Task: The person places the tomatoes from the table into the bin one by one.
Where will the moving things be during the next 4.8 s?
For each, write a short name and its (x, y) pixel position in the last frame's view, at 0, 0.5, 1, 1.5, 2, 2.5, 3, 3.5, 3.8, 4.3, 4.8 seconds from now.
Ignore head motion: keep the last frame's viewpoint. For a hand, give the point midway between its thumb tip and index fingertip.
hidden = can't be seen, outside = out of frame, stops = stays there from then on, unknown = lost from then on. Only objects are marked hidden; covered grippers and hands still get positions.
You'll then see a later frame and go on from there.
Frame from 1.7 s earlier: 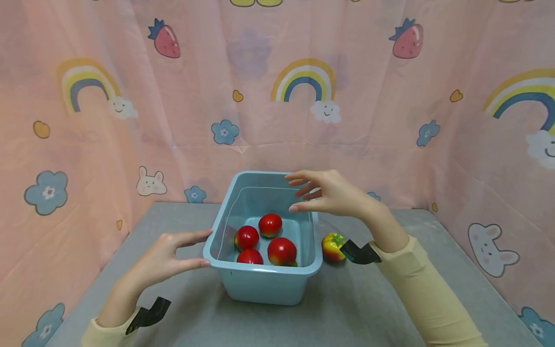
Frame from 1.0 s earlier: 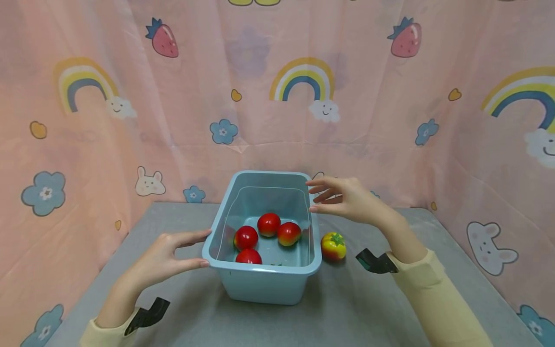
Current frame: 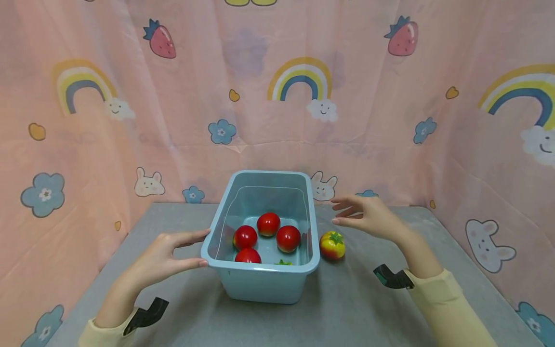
right hand: (338, 212) (344, 219) (347, 226) (347, 234) (341, 236) (335, 238) (331, 240) (330, 241) (330, 241) (333, 238) (339, 234)

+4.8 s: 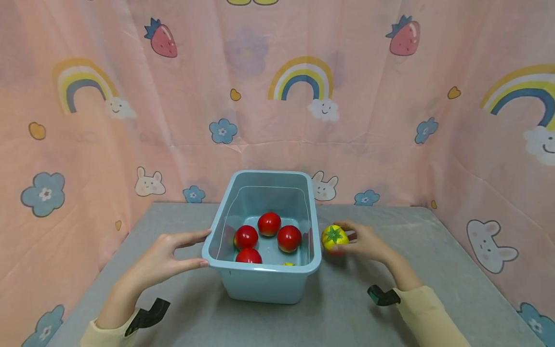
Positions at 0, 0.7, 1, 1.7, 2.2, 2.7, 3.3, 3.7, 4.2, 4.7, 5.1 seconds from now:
red and yellow tomato: (335, 240) (339, 234) (340, 232) (340, 226) (340, 223) (337, 217) (326, 206) (315, 203) (304, 198) (292, 196) (282, 196)
right hand: (340, 234) (345, 229) (346, 227) (345, 221) (345, 218) (343, 212) (331, 203) (320, 199) (309, 196) (295, 193) (286, 192)

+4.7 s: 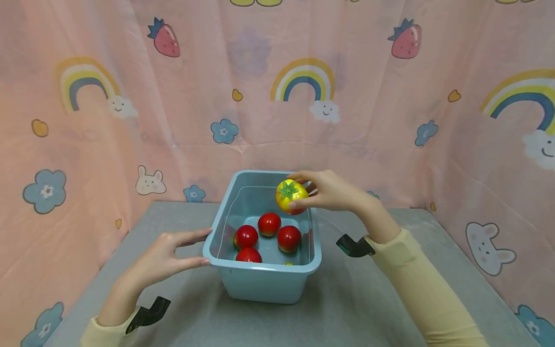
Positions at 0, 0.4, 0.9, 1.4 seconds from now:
red and yellow tomato: (292, 197) (283, 196) (271, 218) (278, 252)
right hand: (297, 193) (287, 193) (279, 192) unknown

